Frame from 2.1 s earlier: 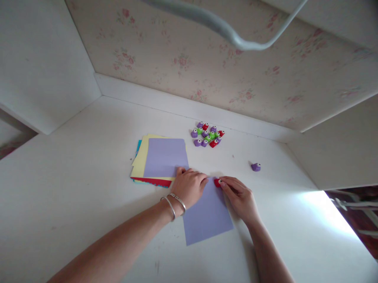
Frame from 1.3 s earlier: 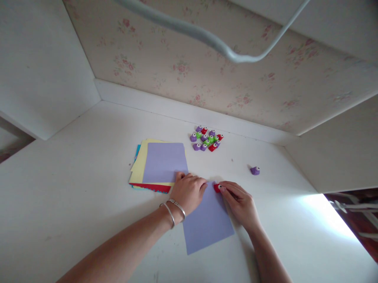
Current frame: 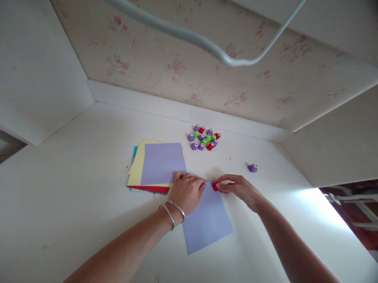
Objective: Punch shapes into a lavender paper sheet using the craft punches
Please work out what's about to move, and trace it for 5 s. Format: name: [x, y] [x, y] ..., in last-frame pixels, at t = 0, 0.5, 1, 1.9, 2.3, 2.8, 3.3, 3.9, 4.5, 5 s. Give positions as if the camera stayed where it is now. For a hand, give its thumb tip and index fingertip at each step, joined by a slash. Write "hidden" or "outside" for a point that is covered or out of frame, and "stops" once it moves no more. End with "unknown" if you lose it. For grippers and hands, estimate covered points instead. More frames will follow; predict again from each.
red craft punch: [216, 186] [216, 186] [216, 186] [219, 187] [227, 186] [232, 183] [228, 186] [225, 187] stops
right hand: [218, 186]/[216, 185] [219, 187]/[216, 185] [218, 186]/[216, 185] [221, 191]/[217, 186] [230, 191]/[225, 184] [239, 183]/[231, 176] [231, 190]/[228, 183] [228, 191]/[223, 183] stops

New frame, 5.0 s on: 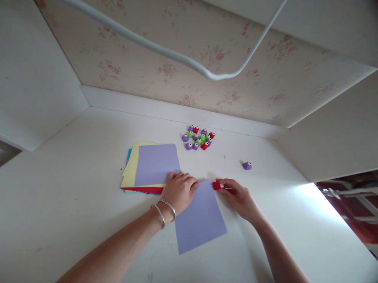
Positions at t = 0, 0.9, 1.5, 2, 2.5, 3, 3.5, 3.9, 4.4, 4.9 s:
red craft punch: [217, 186] [217, 185] [217, 185] [217, 185] [217, 186] [216, 187] [214, 187] [211, 188] stops
right hand: [222, 189]/[218, 182] [222, 190]/[217, 185] [223, 190]/[217, 184] [223, 190]/[217, 184] [223, 190]/[216, 185] [222, 191]/[215, 184] [221, 192]/[214, 185] [217, 192]/[211, 185] [215, 190]/[209, 184] [211, 187]/[209, 180]

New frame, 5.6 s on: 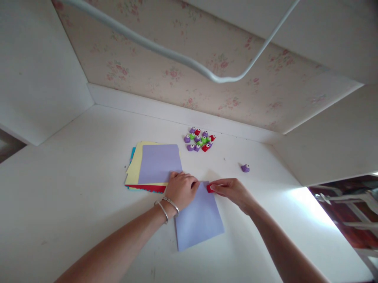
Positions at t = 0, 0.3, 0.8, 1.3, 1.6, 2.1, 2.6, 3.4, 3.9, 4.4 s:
red craft punch: [210, 188] [211, 188] [212, 189] [218, 190] [220, 189] [221, 188] stops
right hand: [211, 187]/[209, 186] [211, 187]/[209, 187] [212, 187]/[209, 187] [218, 194]/[212, 188] [221, 192]/[215, 185] [222, 191]/[216, 184] [224, 190]/[219, 180] [219, 195]/[215, 188] [216, 191]/[216, 188] [216, 191]/[214, 185]

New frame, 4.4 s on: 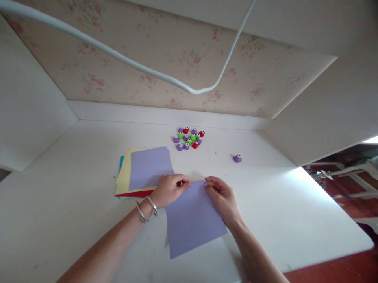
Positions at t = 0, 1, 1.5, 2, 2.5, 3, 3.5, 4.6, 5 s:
lavender paper sheet: [194, 217] [183, 222] [183, 222] [185, 222] [189, 209] stops
left hand: [192, 184]/[190, 187] [194, 192]/[198, 183] [197, 194]/[199, 184] [194, 189]/[194, 184] [202, 182]/[203, 179] [201, 180]/[204, 179] stops
right hand: [205, 186]/[205, 181] [201, 194]/[202, 187] [200, 195]/[200, 192] [205, 189]/[204, 190] [212, 185]/[207, 179] stops

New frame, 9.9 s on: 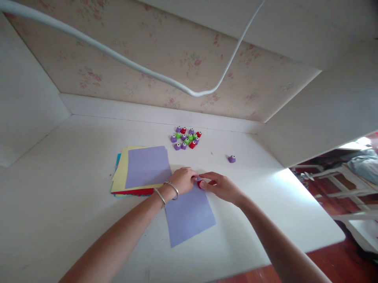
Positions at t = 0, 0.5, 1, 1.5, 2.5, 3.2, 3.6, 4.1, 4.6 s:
red craft punch: [201, 184] [205, 184] [212, 182] [213, 178] [213, 178] [213, 180] [229, 173] [240, 164] [240, 161]
lavender paper sheet: [188, 211] [189, 210] [190, 209] [192, 209] [193, 213] [181, 210] [187, 204] [185, 203] [183, 204]
left hand: [195, 178]/[199, 181] [196, 178]/[200, 179] [198, 177]/[200, 178] [199, 177]/[201, 176] [203, 179]/[207, 177] [196, 179]/[200, 180] [200, 206]/[202, 202] [188, 218]/[192, 219] [187, 221]/[190, 221]
right hand: [201, 185]/[197, 180] [206, 187]/[201, 182] [213, 184]/[210, 179] [211, 183]/[208, 182] [212, 187]/[210, 188] [215, 184]/[214, 174] [230, 175]/[229, 171] [240, 165]/[240, 164] [240, 158]/[246, 158]

